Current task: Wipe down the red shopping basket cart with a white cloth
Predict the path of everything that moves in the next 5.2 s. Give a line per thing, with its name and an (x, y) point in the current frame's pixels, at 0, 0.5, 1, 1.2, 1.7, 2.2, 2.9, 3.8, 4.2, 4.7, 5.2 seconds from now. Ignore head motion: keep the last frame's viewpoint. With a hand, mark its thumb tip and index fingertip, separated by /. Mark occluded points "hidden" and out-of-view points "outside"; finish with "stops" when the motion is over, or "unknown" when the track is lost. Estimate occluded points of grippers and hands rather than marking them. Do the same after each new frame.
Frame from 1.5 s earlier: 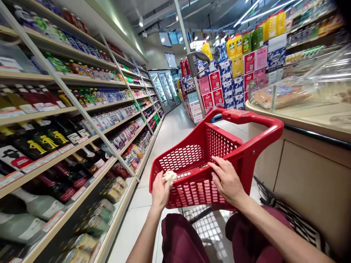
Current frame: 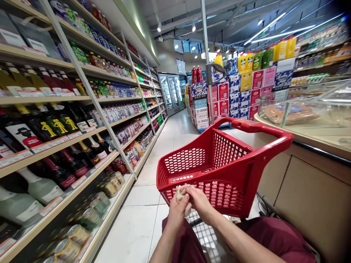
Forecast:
red shopping basket cart: (213, 169) (213, 169) (213, 169) (208, 167) (206, 167) (206, 167) (206, 167) (207, 167) (209, 170) (209, 168) (208, 166)
white cloth: (180, 194) (179, 188) (185, 173) (214, 160) (254, 139) (235, 151) (261, 141) (215, 180) (184, 198) (173, 186) (198, 183)
left hand: (186, 192)/(185, 185) (180, 183)/(176, 179) (181, 178)/(179, 172) (186, 181)/(183, 172) (187, 184)/(186, 173) (199, 188)/(199, 170) (199, 187)/(200, 169) (186, 195)/(186, 178) (165, 205)/(160, 188) (161, 205)/(155, 190) (184, 189)/(183, 173)
right hand: (185, 188)/(178, 193) (183, 183)/(181, 176) (194, 174)/(186, 167) (215, 161)/(207, 159) (251, 148)/(243, 143) (255, 153)/(245, 146) (265, 160)/(258, 152) (218, 182)/(214, 183) (182, 198)/(182, 201) (178, 197)/(174, 193) (203, 187)/(199, 183)

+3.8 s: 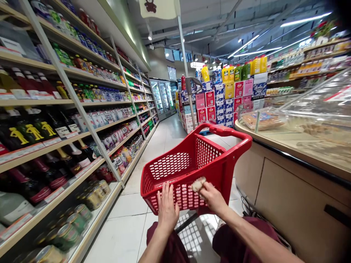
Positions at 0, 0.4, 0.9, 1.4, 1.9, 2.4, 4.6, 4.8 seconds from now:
white cloth: (199, 184) (169, 205) (158, 194) (183, 188) (201, 186) (218, 157) (226, 131) (224, 151)
left hand: (171, 202)/(171, 184) (150, 213)/(145, 197) (146, 214)/(140, 199) (169, 196)/(168, 179) (178, 194)/(178, 177) (187, 190)/(186, 172) (189, 194)/(190, 173) unknown
right hand: (201, 187)/(198, 188) (167, 205)/(167, 208) (163, 205)/(159, 200) (187, 192)/(184, 189) (202, 188)/(199, 186) (224, 168)/(219, 164) (230, 137)/(224, 131) (224, 150)/(218, 149)

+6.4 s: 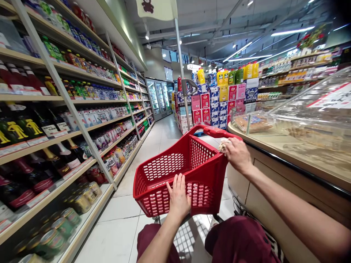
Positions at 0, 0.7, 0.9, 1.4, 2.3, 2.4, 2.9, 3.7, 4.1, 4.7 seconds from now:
white cloth: (224, 146) (214, 151) (212, 154) (225, 149) (209, 156) (212, 153) (226, 141) (220, 146) (218, 149) (191, 172)
right hand: (221, 151)/(219, 146) (219, 155)/(215, 151) (216, 158)/(212, 152) (223, 147)/(222, 151) (210, 160)/(209, 160) (215, 156)/(213, 155) (224, 147)/(220, 142) (219, 153)/(216, 147) (216, 155)/(212, 150) (202, 167)/(196, 163)

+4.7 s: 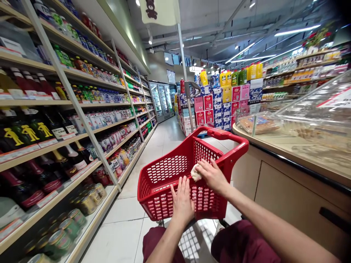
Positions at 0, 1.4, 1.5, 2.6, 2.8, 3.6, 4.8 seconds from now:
white cloth: (196, 172) (185, 176) (165, 187) (192, 172) (189, 174) (209, 158) (196, 171)
left hand: (187, 202)/(187, 179) (151, 209)/(145, 191) (150, 211)/(145, 192) (167, 209)/(166, 188) (175, 199)/(174, 180) (187, 201)/(186, 180) (185, 201)/(182, 180)
right hand: (208, 167)/(201, 164) (186, 180)/(182, 174) (172, 186)/(168, 181) (195, 175)/(189, 170) (199, 173)/(192, 169) (222, 157)/(214, 155) (206, 170)/(198, 165)

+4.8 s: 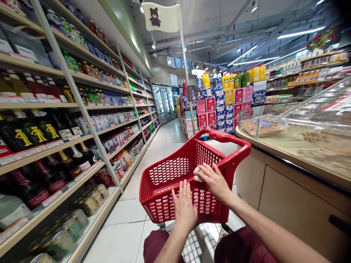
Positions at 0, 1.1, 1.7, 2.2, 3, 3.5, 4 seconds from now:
white cloth: (198, 173) (177, 182) (155, 194) (155, 194) (154, 193) (173, 188) (177, 187)
left hand: (187, 204)/(185, 183) (177, 202)/(174, 182) (156, 197)/(159, 186) (159, 199)/(164, 188) (157, 198)/(164, 186) (170, 193)/(176, 184) (170, 194)/(176, 185)
right hand: (209, 173)/(201, 168) (179, 187)/(176, 175) (188, 184)/(186, 178) (187, 187)/(184, 181) (191, 183)/(189, 177) (191, 185)/(187, 179) (191, 186)/(187, 180)

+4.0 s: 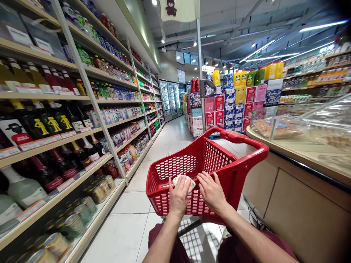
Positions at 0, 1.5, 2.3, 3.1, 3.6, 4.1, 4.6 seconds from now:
red shopping basket cart: (200, 176) (204, 180) (203, 182) (199, 177) (200, 172) (205, 166) (198, 159)
white cloth: (185, 183) (173, 188) (179, 186) (217, 167) (234, 154) (223, 155) hidden
left hand: (177, 189)/(183, 181) (169, 194)/(173, 185) (179, 192)/(182, 182) (168, 194)/(162, 182) (170, 187)/(167, 178) unknown
right hand: (200, 183)/(195, 176) (199, 188)/(197, 179) (198, 189)/(195, 179) (217, 174)/(212, 168) (240, 159)/(234, 152) (230, 153)/(225, 151) unknown

